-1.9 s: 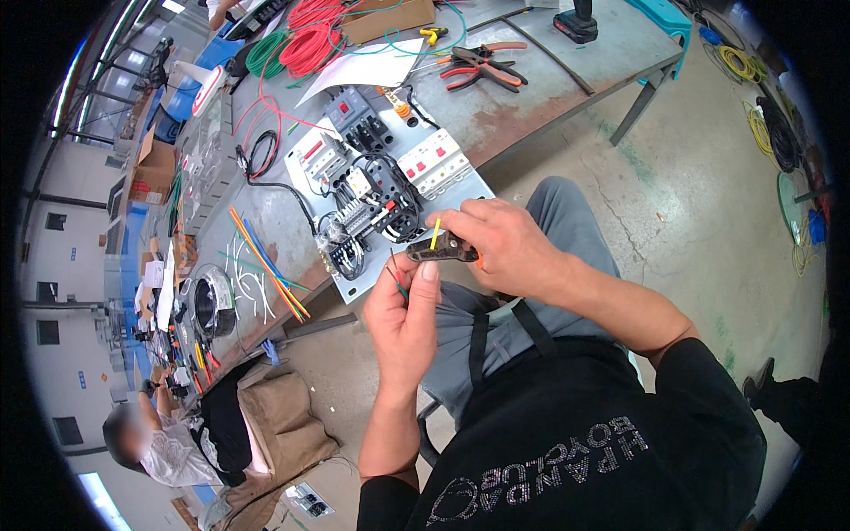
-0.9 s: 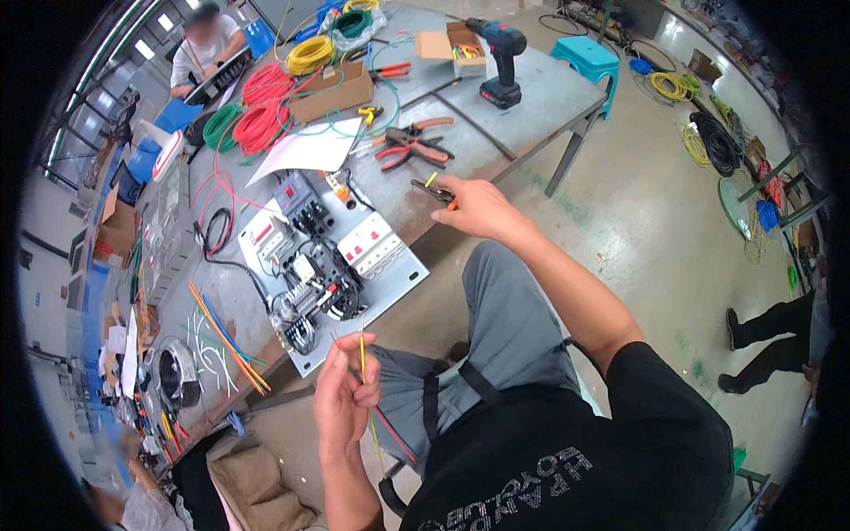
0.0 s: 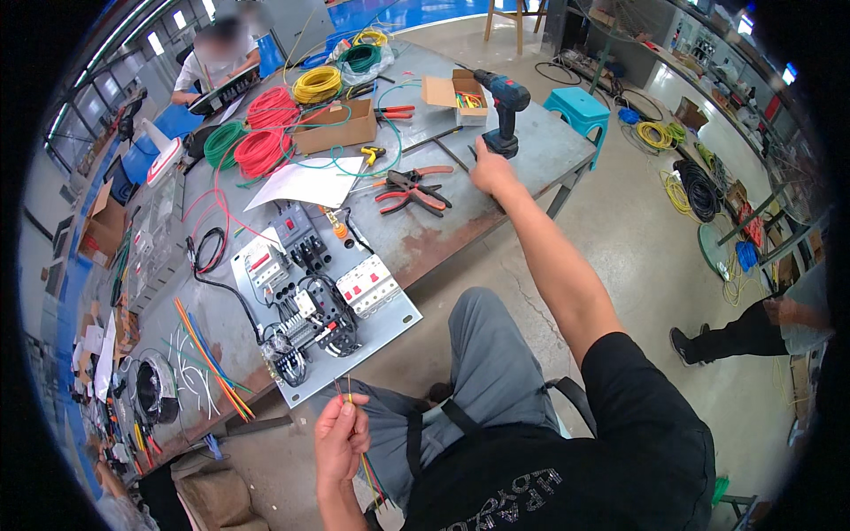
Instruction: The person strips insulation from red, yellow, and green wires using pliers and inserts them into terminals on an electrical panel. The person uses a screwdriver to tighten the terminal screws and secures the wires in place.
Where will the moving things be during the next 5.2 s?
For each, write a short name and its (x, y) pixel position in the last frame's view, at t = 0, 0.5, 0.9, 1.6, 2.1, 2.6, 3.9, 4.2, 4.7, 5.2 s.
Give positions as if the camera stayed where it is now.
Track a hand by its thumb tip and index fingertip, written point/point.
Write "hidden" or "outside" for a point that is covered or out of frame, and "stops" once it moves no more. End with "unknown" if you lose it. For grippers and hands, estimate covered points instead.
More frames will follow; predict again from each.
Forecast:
orange-handled wire stripper: (486, 170) (467, 182) stops
red and black needle-nose pliers: (414, 194) (414, 194) (406, 192) (396, 189) (443, 205) (509, 297) (464, 423) (417, 396) (403, 380) (398, 382)
short red wire: (365, 461) (358, 467) (361, 465) (329, 459) (268, 378) (246, 303) (233, 320) (363, 455) (371, 386) (367, 387)
short yellow wire: (364, 461) (365, 467) (355, 406) (350, 453) (283, 361) (209, 355) (200, 361) (241, 339) stops
short green wire: (369, 465) (368, 478) (373, 471) (350, 459) hidden hidden (263, 317) (235, 328) stops
left hand: (347, 404)/(361, 400) (350, 406)/(363, 396) (348, 412)/(359, 399) (304, 408)/(314, 396) (274, 385)/(282, 371) (251, 303)/(252, 294) (239, 321)/(243, 308) (354, 396)/(363, 384) (372, 397)/(378, 385) (369, 395)/(372, 384)
right hand: (478, 167)/(481, 141) (414, 204)/(423, 181) (414, 194)/(419, 172) (406, 163)/(403, 179) (480, 184)/(471, 193) (529, 281)/(534, 284) (480, 424)/(466, 429) (425, 407)/(420, 390) (418, 388)/(407, 370) (420, 387)/(403, 366)

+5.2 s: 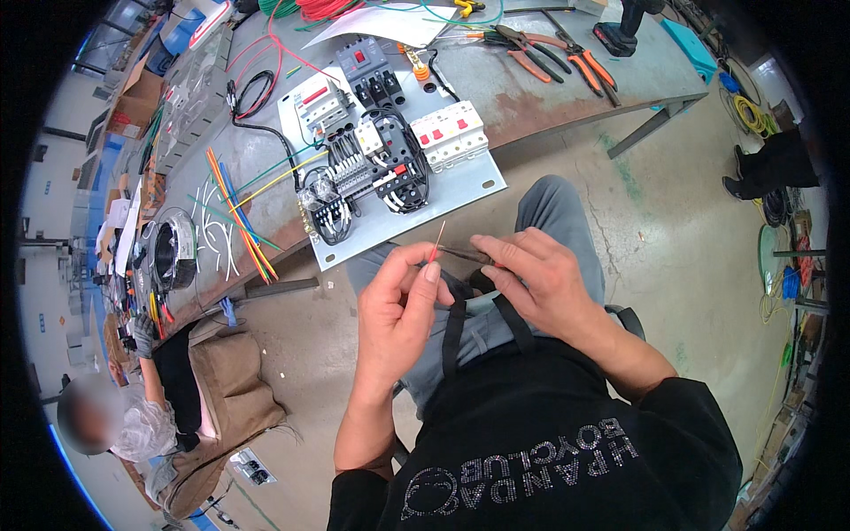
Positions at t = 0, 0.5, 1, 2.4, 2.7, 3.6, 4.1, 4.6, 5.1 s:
red and black needle-nose pliers: (478, 258) (483, 261) (493, 269) (498, 331) (497, 337) (493, 329) (495, 327) (496, 316) (497, 315)
short red wire: (432, 256) (435, 258) (359, 367) (353, 311) (353, 316) (360, 302) (352, 306) (355, 318) (355, 320)
left hand: (433, 267)/(439, 253) (436, 271)/(437, 255) (448, 277)/(449, 260) (459, 331)/(456, 318) (458, 333)/(455, 320) (459, 327)/(456, 308) (464, 331)/(458, 313) (464, 326)/(459, 312) (464, 322)/(459, 310)
right hand: (495, 270)/(484, 238) (497, 271)/(486, 238) (492, 282)/(510, 266) (487, 359)/(494, 341) (486, 367)/(495, 353) (486, 360)/(476, 348) (483, 349)/(478, 330) (483, 331)/(477, 309) (489, 326)/(484, 304)

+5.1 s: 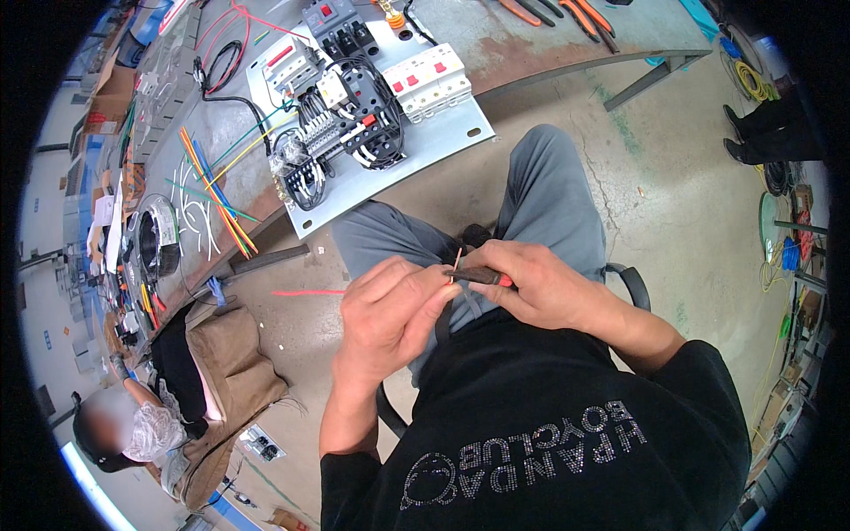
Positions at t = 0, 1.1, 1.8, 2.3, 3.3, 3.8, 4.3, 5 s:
red and black needle-nose pliers: (489, 277) (487, 312) (488, 323) (482, 334) (478, 286) (487, 311) (484, 292) (499, 308)
short red wire: (328, 293) (437, 273) (389, 254) (389, 248) (346, 272) (344, 273) (330, 281) (340, 276)
left hand: (450, 289)/(443, 275) (426, 298)/(435, 273) (428, 306)/(441, 285) (441, 318)/(443, 290) (433, 297)/(435, 262) (435, 301)/(442, 267) (432, 287)/(437, 255) (452, 304)/(452, 277)
right hand: (481, 290)/(474, 266) (507, 344)/(478, 374) (516, 345)/(484, 390) (492, 365)/(471, 390) (471, 294)/(456, 268) (484, 349)/(470, 355) (463, 310)/(459, 291) (497, 350)/(479, 353)

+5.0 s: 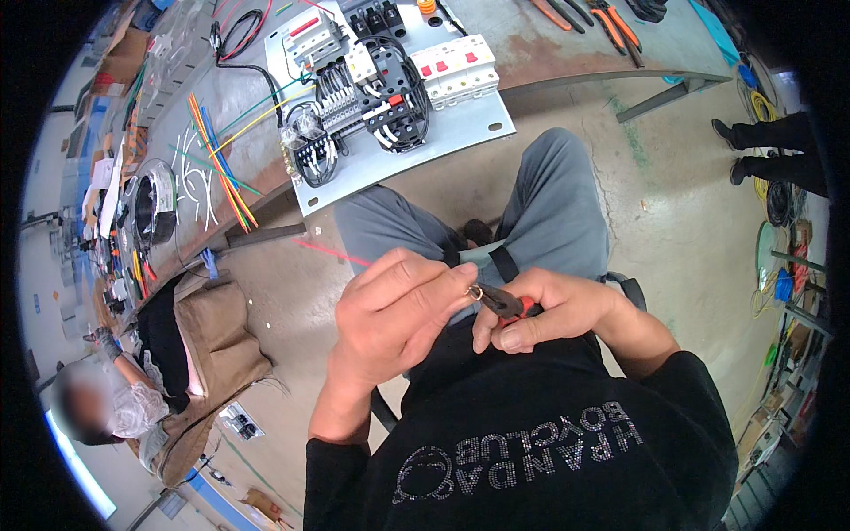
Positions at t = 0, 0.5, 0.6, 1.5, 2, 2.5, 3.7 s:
red and black needle-nose pliers: (509, 305) (508, 275) (505, 252) (506, 232) (512, 240) (517, 231) (517, 247)
short red wire: (351, 258) (316, 292) (311, 312) (474, 235) (482, 237) (352, 325) (364, 331)
left hand: (463, 297)/(469, 269) (454, 273)/(456, 252) (444, 258)/(442, 241) (479, 248)/(477, 252) (480, 249)/(477, 247) (475, 248)/(477, 232) (478, 252)/(480, 235)
right hand: (503, 347)/(484, 349) (497, 309)/(471, 283) (493, 284)/(471, 246) (503, 237)/(476, 185) (491, 249)/(471, 204) (500, 246)/(477, 195) (492, 263)/(473, 230)

